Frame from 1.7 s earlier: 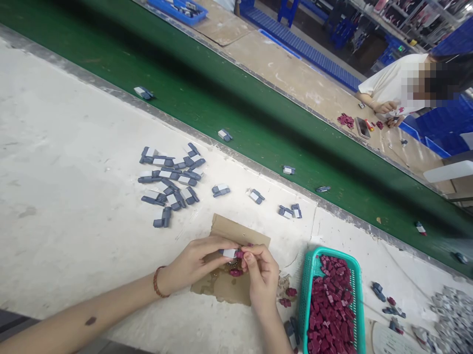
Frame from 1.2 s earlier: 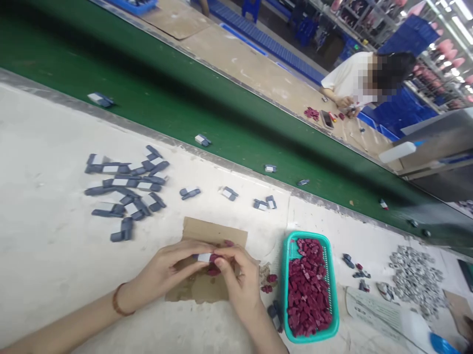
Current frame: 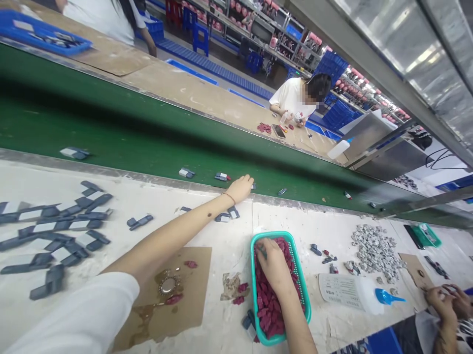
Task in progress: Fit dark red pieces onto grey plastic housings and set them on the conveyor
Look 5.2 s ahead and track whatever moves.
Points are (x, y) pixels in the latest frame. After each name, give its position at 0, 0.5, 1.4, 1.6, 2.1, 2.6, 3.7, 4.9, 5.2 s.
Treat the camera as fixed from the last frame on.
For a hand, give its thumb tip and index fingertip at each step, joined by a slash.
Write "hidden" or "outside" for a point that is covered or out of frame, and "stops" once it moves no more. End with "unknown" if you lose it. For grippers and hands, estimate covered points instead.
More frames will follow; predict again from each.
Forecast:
grey plastic housing: (252, 185) (199, 211) (152, 253) (153, 257) (151, 260) (148, 268) (225, 191) (242, 179) (242, 179)
dark red piece: hidden (246, 252) (149, 266) (145, 273) (137, 275) (140, 262) (234, 191) (248, 179) (248, 179)
grey plastic housing: (186, 173) (186, 173) (186, 173) (186, 173) (186, 173) (186, 173) (186, 173) (171, 206) (110, 236)
dark red piece: hidden hidden hidden hidden hidden hidden hidden (166, 278) (149, 278)
left hand: (259, 187)/(259, 181) (203, 220)/(191, 217) (144, 257)/(144, 252) (145, 260)/(142, 252) (148, 263)/(144, 259) (151, 272)/(145, 270) (230, 194)/(232, 190) (189, 214)/(188, 215) (150, 242)/(149, 240)
right hand: (260, 251)/(252, 247) (250, 252)/(245, 248) (167, 263)/(181, 268) (165, 268)/(177, 282) (163, 270)/(168, 289) (170, 254)/(180, 267) (273, 255)/(267, 252) (176, 277)/(166, 287) (166, 276)/(157, 291)

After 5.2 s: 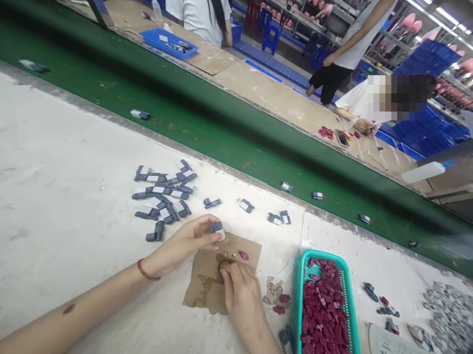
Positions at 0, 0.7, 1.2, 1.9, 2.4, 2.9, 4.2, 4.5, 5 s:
grey plastic housing: (217, 229) (221, 258) (230, 268) (312, 197) (378, 228) stops
dark red piece: (222, 268) (235, 260) (240, 268) (318, 204) (383, 232) stops
grey plastic housing: (287, 187) (287, 187) (287, 187) (287, 187) (378, 228) (263, 229) (213, 248) (213, 254) (227, 273)
dark red piece: hidden hidden hidden hidden (386, 298) (267, 277) (219, 245) (220, 253) (242, 278)
left hand: (226, 234)/(221, 229) (225, 258)/(222, 253) (230, 273)/(221, 263) (303, 195)/(303, 193) (340, 219)/(339, 213) (252, 223)/(248, 220) (221, 259)/(229, 254) (220, 259)/(230, 257) (220, 273)/(227, 266)
right hand: (228, 267)/(217, 277) (248, 256)/(241, 263) (241, 261)/(235, 270) (319, 283)/(310, 282) (350, 287)/(338, 284) (252, 272)/(246, 279) (232, 249)/(230, 257) (229, 255)/(226, 262) (229, 267)/(227, 273)

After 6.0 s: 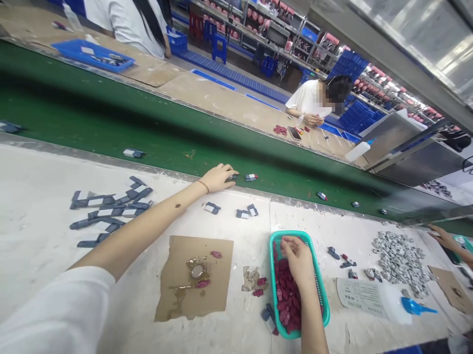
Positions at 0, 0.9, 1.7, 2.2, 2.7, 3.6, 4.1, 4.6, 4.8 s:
grey plastic housing: (231, 178) (161, 224) (167, 243) (165, 244) (173, 247) (204, 207) (224, 173) stops
dark red piece: hidden (173, 264) (184, 243) (177, 242) (179, 243) (214, 209) (219, 193) (224, 177) (226, 171)
grey plastic housing: (133, 153) (133, 153) (133, 153) (133, 153) (133, 153) (133, 153) (133, 153) (239, 183) (214, 210)
dark red piece: hidden hidden hidden hidden hidden hidden hidden (264, 253) (228, 255)
left hand: (235, 182)/(238, 178) (181, 231)/(186, 223) (187, 252)/(192, 250) (189, 261)/(193, 256) (193, 265)/(195, 256) (210, 215)/(210, 212) (227, 176)/(229, 171) (242, 185)/(244, 181) (220, 208)/(219, 215)
right hand: (281, 240)/(278, 241) (198, 264)/(185, 273) (210, 257)/(209, 258) (207, 260)/(199, 260) (205, 260)/(199, 257) (273, 251)/(268, 248) (281, 250)/(274, 252) (261, 255)/(262, 252) (231, 257)/(226, 256)

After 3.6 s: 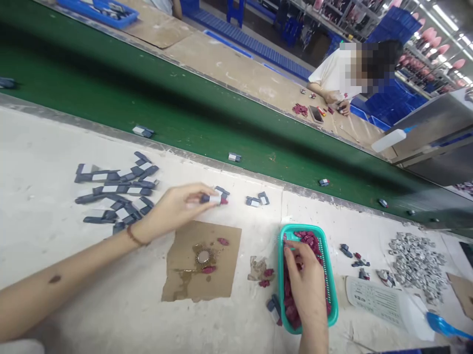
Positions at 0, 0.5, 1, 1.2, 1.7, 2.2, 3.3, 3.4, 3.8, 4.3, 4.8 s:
grey plastic housing: (212, 199) (237, 156) (306, 178) stops
dark red piece: (224, 201) (266, 190) (300, 182) (312, 179) stops
grey plastic housing: (234, 157) (234, 157) (254, 169) (223, 200) (168, 235) (178, 241) (182, 257) (189, 260) (215, 161) (233, 150) (233, 150)
dark red piece: hidden hidden (279, 254) (236, 251) (196, 255) (202, 247) (191, 256) (198, 258) (224, 161) (246, 163) (266, 165)
grey plastic housing: (143, 132) (143, 132) (143, 132) (143, 132) (143, 132) (143, 132) (143, 132) (143, 132) (143, 132) (257, 168) (248, 166)
left hand: (219, 204)/(220, 199) (239, 159)/(242, 154) (256, 171)/(258, 167) (231, 196)/(230, 204) (187, 241)/(190, 235) (185, 246)/(199, 240) (185, 264)/(200, 257) (190, 268)/(205, 260) (221, 164)/(219, 162) (254, 165)/(256, 160) (252, 172)/(251, 167)
right hand: (286, 247)/(280, 243) (293, 246)/(285, 246) (275, 254)/(275, 250) (241, 252)/(235, 250) (207, 255)/(195, 263) (214, 245)/(205, 247) (198, 258)/(193, 267) (204, 263)/(195, 267) (293, 242)/(282, 238) (297, 244)/(289, 239) (239, 257)/(230, 256)

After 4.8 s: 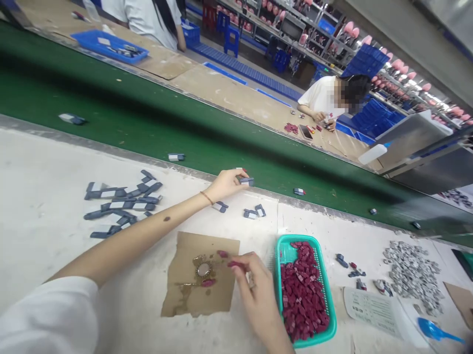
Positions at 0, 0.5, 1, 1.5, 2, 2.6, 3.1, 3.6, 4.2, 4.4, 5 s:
dark red piece: (277, 186) (304, 191) stops
grey plastic housing: (245, 181) (168, 222) (178, 237) (182, 242) (184, 250) (199, 257) (225, 182) (242, 178) stops
dark red piece: (234, 265) (214, 273) (215, 276) (225, 267) (217, 273) (205, 277) (224, 180) (264, 188) (306, 196) stops
grey plastic housing: (176, 157) (176, 157) (176, 157) (176, 157) (176, 157) (176, 157) (176, 157) (264, 184) (232, 214) (189, 226) (162, 234)
dark red piece: hidden hidden hidden hidden hidden hidden hidden hidden (280, 271) (235, 269) (191, 258)
left hand: (249, 186)/(248, 181) (188, 229)/(187, 224) (193, 249)/(195, 242) (195, 256)/(194, 249) (196, 267)/(194, 260) (199, 272)/(197, 267) (225, 181)/(222, 179) (259, 186)/(262, 182) (239, 212)/(231, 216) (208, 221)/(207, 226) (188, 248)/(185, 243)
right hand: (238, 265)/(230, 264) (208, 263)/(197, 272) (210, 265)/(198, 272) (219, 256)/(212, 259) (211, 260)/(203, 263) (209, 268)/(201, 271) (302, 273)/(296, 273) (301, 274)/(295, 276) (284, 271)/(280, 268) (243, 263)/(242, 273) (202, 262)/(198, 276)

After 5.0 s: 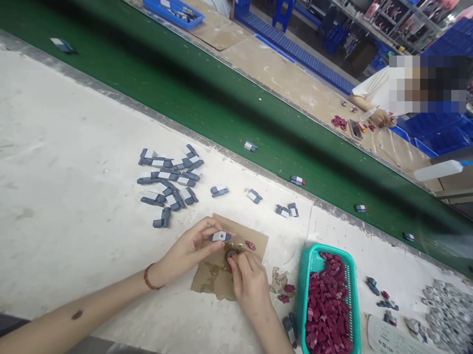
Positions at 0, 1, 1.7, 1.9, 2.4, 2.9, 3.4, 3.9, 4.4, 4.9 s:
grey plastic housing: (220, 236) (228, 249) (225, 252) (223, 256) (246, 241) (294, 174) (310, 178) stops
dark red piece: (231, 257) (241, 250) (234, 252) (234, 257) (257, 243) (300, 176) (312, 175) stops
grey plastic housing: (251, 147) (251, 147) (251, 147) (251, 147) (251, 147) (251, 147) (344, 199) (282, 211) (224, 230) (227, 228)
dark red piece: hidden hidden hidden hidden hidden hidden (348, 288) (283, 280) (231, 257) (230, 255)
left hand: (228, 242)/(222, 234) (227, 252)/(237, 250) (227, 254)/(232, 257) (222, 260)/(227, 259) (234, 242)/(232, 235) (284, 169)/(286, 166) (324, 196)/(325, 189) (270, 212)/(267, 204) (232, 234)/(230, 222) (231, 236)/(232, 225)
right hand: (236, 258)/(229, 269) (249, 247)/(246, 257) (238, 251)/(233, 259) (236, 258)/(228, 272) (322, 272)/(312, 270) (325, 267)/(318, 267) (357, 288)/(345, 278) (283, 274)/(284, 282) (235, 253)/(230, 270) (234, 253)/(228, 269)

